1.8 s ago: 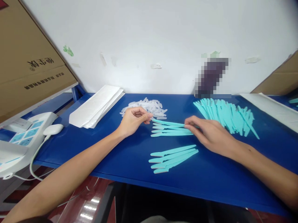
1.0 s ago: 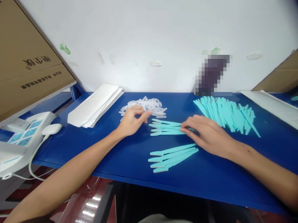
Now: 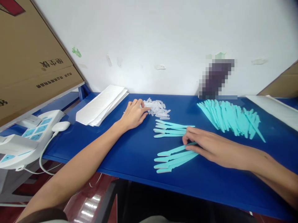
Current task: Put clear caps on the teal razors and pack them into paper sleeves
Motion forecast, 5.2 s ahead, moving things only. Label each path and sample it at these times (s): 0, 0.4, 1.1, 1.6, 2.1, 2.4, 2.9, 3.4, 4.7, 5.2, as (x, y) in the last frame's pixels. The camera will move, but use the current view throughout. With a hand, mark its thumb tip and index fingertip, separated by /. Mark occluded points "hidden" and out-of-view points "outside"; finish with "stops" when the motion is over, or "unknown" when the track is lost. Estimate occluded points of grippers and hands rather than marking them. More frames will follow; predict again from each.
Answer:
teal razor: (177, 149) (179, 126) (180, 124) (179, 123) (178, 122) (177, 124) (176, 126) (178, 142) stops
teal razor: (176, 155) (176, 155) (176, 155) (176, 155) (176, 155) (176, 155) (176, 155) (176, 157) (181, 122) (178, 126)
clear razor cap: hidden hidden hidden (148, 114) (157, 116) (161, 121) (161, 122) (163, 144) stops
clear razor cap: hidden hidden hidden hidden hidden hidden hidden (151, 117) (159, 117) (162, 124)
left hand: (147, 113)/(150, 110) (146, 114)/(147, 115) (148, 112)/(147, 111) (148, 113)/(147, 113) (154, 115)/(154, 116) (158, 121)/(160, 121) (151, 119)/(156, 117) (150, 121)/(151, 121) (159, 120)/(158, 119) (164, 125)/(162, 125)
right hand: (187, 147)/(188, 148) (187, 135)/(192, 138) (189, 130)/(194, 135) (188, 128)/(189, 130) (191, 128)/(188, 127) (190, 130)/(186, 129) (186, 135)/(185, 136) (186, 156)/(185, 154) (194, 124)/(196, 127) (190, 129)/(190, 131)

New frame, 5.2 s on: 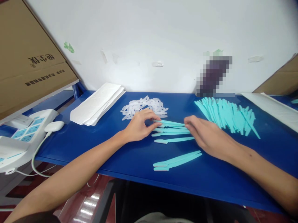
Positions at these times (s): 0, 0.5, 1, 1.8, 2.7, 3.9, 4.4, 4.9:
teal razor: (176, 124) (177, 137) stops
pair of teal razors: (177, 161) (177, 161) (180, 161) (184, 161) (181, 125) (176, 122) (174, 122) (173, 124)
clear razor cap: (160, 122) (162, 138) stops
clear razor cap: hidden hidden hidden (151, 117) (146, 124) (154, 118) (155, 119) (157, 122)
left hand: (161, 123)/(160, 123) (151, 116)/(157, 114) (146, 119)/(163, 115) (149, 117)/(151, 116) (146, 126)/(150, 124) (150, 120)/(156, 114) (151, 121)/(158, 116) (160, 125)/(165, 118)
right hand: (188, 127)/(188, 129) (184, 146)/(187, 144) (190, 159)/(192, 157) (194, 162)/(199, 161) (184, 129)/(185, 128) (192, 128)/(182, 123) (190, 129)/(180, 124) (186, 130)/(178, 126)

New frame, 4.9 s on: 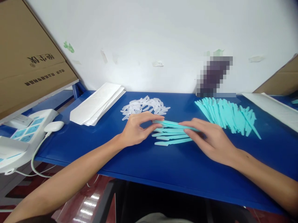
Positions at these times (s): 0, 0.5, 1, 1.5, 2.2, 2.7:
bunch of capped teal razors: hidden hidden (175, 132) (171, 130) (186, 116) (185, 115)
white paper sleeve: (95, 103) (95, 103) (95, 103) (95, 103) (97, 102) outside
left hand: (161, 125)/(165, 118) (163, 133)/(154, 132) (151, 121)/(156, 121) (107, 87)/(109, 87) (107, 98)/(96, 92) (43, 71)/(56, 59)
right hand: (186, 130)/(178, 126) (184, 133)/(176, 132) (181, 140)/(174, 123) (175, 138)/(171, 128) (176, 123)/(176, 123) (170, 120)/(182, 128)

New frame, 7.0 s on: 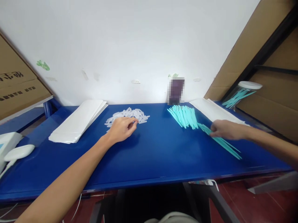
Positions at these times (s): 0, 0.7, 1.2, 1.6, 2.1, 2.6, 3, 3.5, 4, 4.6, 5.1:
bunch of teal razors: (219, 139) (145, 138) (150, 140) (151, 138) (148, 139) (146, 140) (148, 138) (148, 138) (149, 137) (147, 137) (146, 137)
left hand: (135, 123)/(137, 124) (131, 127)/(134, 125) (147, 144)/(150, 135) (148, 139)/(150, 136) (126, 119)/(126, 123) (130, 123)/(128, 130) (128, 122)/(130, 123) (142, 144)/(146, 138) (142, 142)/(143, 137) (137, 134)/(140, 131) (139, 140)/(143, 136)
right hand: (207, 131)/(215, 131) (144, 142)/(145, 141) (198, 116)/(203, 121) (197, 115)/(198, 121) (157, 126)/(157, 129) (152, 138)/(151, 139) (154, 130)/(154, 132) (155, 125)/(155, 126) (155, 127)/(154, 127) (151, 143)/(149, 142) (151, 140)/(148, 137)

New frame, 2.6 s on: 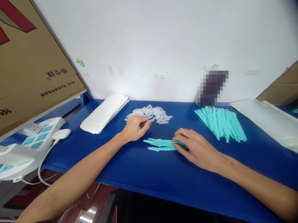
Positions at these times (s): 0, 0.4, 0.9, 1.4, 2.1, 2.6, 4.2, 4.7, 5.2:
left hand: (150, 121)/(148, 130) (149, 120)/(151, 122) (163, 148)/(168, 142) (163, 146)/(164, 139) (157, 135)/(161, 132) (160, 143)/(165, 139) unknown
right hand: (175, 143)/(174, 144) (179, 134)/(178, 136) (180, 129)/(180, 130) (180, 130)/(178, 130) (174, 149)/(171, 147) (174, 145)/(170, 141) (177, 138)/(174, 139) (218, 114)/(220, 118) (217, 119)/(224, 126)

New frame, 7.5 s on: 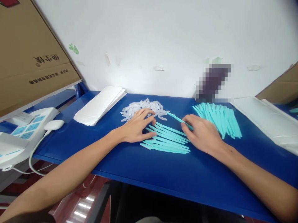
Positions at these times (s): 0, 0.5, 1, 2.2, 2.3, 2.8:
teal razor: (183, 122) (182, 124) (180, 124) (175, 130) stops
left hand: (157, 136)/(155, 127) (155, 138)/(159, 133) (154, 131)/(163, 124) stops
right hand: (183, 123)/(185, 127) (182, 124)/(183, 128) (182, 125)/(180, 128) (209, 118)/(210, 122) (207, 116)/(207, 120) (200, 119)/(202, 126)

